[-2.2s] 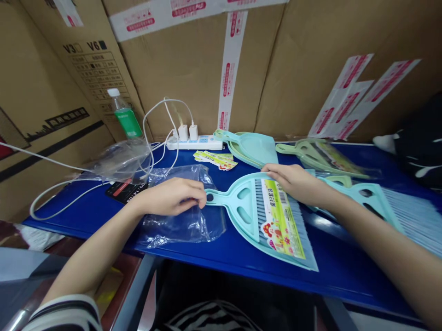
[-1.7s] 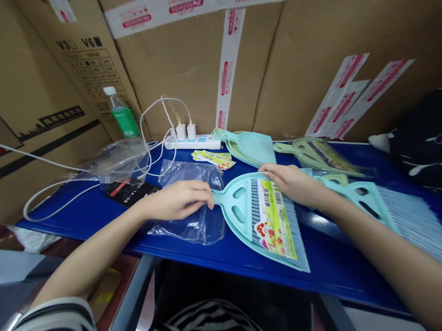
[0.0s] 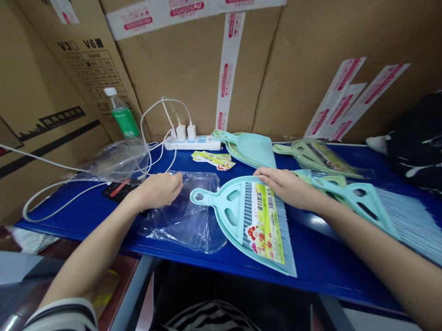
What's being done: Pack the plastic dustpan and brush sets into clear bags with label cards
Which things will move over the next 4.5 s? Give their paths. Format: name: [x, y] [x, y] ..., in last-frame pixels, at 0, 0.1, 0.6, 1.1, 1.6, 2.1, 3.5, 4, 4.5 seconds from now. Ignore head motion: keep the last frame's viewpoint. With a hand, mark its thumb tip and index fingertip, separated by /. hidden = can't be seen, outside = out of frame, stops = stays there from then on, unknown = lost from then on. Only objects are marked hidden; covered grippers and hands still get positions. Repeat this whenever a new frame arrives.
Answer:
light blue dustpan and brush set with label card: [249, 218] [249, 217] [249, 212] [247, 212] [244, 207] [244, 208] [238, 212] [236, 213] [233, 211]
clear plastic bag: [186, 211] [187, 210] [195, 209] [192, 208] [196, 199] [195, 199] [208, 211] [207, 211] [205, 207]
left hand: [179, 185]/[176, 192] [182, 186]/[178, 193] [193, 185]/[188, 189] [206, 206]/[208, 195] [211, 203]/[220, 189] [170, 171]/[174, 164] [190, 183]/[197, 168] [191, 179]/[199, 169] [186, 175]/[194, 168]
right hand: [257, 175]/[257, 186] [257, 175]/[257, 185] [262, 171]/[262, 181] [259, 173]/[260, 184] [261, 171]/[260, 181] [260, 171]/[260, 181] [254, 174]/[255, 181] [249, 177]/[247, 180] [252, 169]/[242, 179]

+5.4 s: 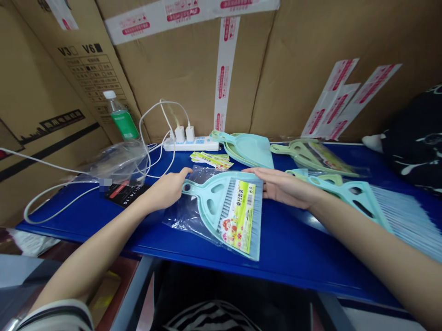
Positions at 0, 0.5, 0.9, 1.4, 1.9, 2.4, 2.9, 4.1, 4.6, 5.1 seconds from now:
clear plastic bag: [209, 205] [218, 204] [223, 204] [225, 204] [230, 204] [231, 205] stops
right hand: [248, 172]/[240, 173] [246, 177]/[239, 173] [248, 179]/[239, 173] [249, 183]/[240, 169] [249, 183]/[241, 167] [250, 183]/[241, 169] [250, 182]/[240, 172] [250, 186]/[242, 168] [253, 186]/[242, 167] [256, 190]/[243, 167]

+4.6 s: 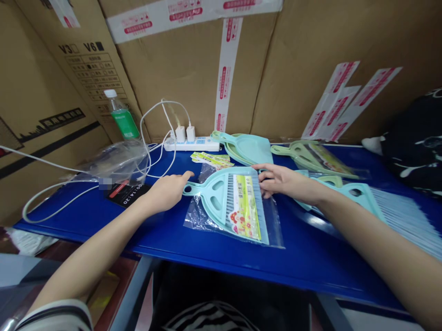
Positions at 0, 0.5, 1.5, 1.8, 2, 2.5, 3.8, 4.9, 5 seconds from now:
left hand: [177, 185]/[189, 177] [175, 185]/[188, 176] [174, 183]/[188, 178] [174, 183]/[188, 178] [174, 182]/[188, 177] [174, 183]/[187, 178] [177, 180]/[186, 176] [183, 177]/[184, 175] [183, 177]/[184, 175]
right hand: [254, 186]/[243, 168] [257, 191]/[244, 167] [260, 186]/[246, 171] [263, 181]/[248, 174] [264, 181]/[250, 173] [262, 185]/[246, 172] [261, 178]/[251, 175] [263, 179]/[252, 178] [263, 179]/[252, 179]

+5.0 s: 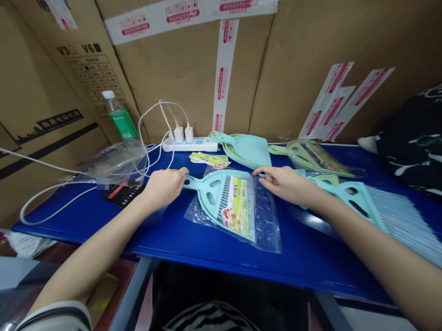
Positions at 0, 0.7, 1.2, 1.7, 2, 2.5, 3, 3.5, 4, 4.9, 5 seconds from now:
right hand: [260, 179]/[250, 179] [259, 179]/[250, 180] [258, 179]/[250, 179] [259, 180]/[250, 179] [259, 181]/[250, 180] [259, 181]/[249, 179] [259, 180]/[250, 179] [260, 180]/[250, 178] [262, 178]/[251, 178] [266, 177]/[260, 182] [264, 176]/[261, 182]

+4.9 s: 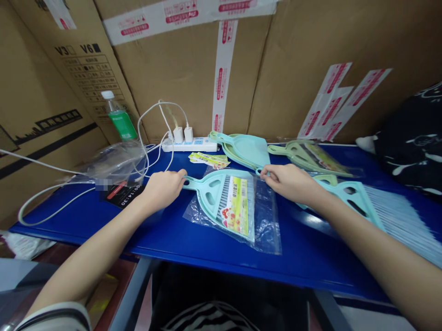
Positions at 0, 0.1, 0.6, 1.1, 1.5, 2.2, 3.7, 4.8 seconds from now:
left hand: [182, 180]/[181, 179] [182, 180]/[181, 178] [182, 179]/[181, 178] [181, 179]/[181, 178] [184, 180]/[185, 178] [189, 182]/[190, 182] stops
right hand: [266, 177]/[260, 182] [263, 176]/[260, 182] [262, 178]/[266, 186] [266, 178]/[270, 186] [262, 181]/[260, 183] [263, 180]/[258, 184] [265, 184]/[259, 186] [264, 183]/[264, 188]

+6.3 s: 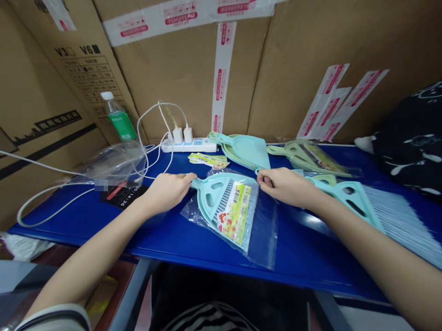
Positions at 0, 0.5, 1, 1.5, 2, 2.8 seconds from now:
left hand: [189, 184]/[193, 181] [188, 184]/[193, 180] [188, 184]/[193, 181] [188, 184]/[193, 181] [189, 184]/[193, 180] [190, 186]/[185, 185]

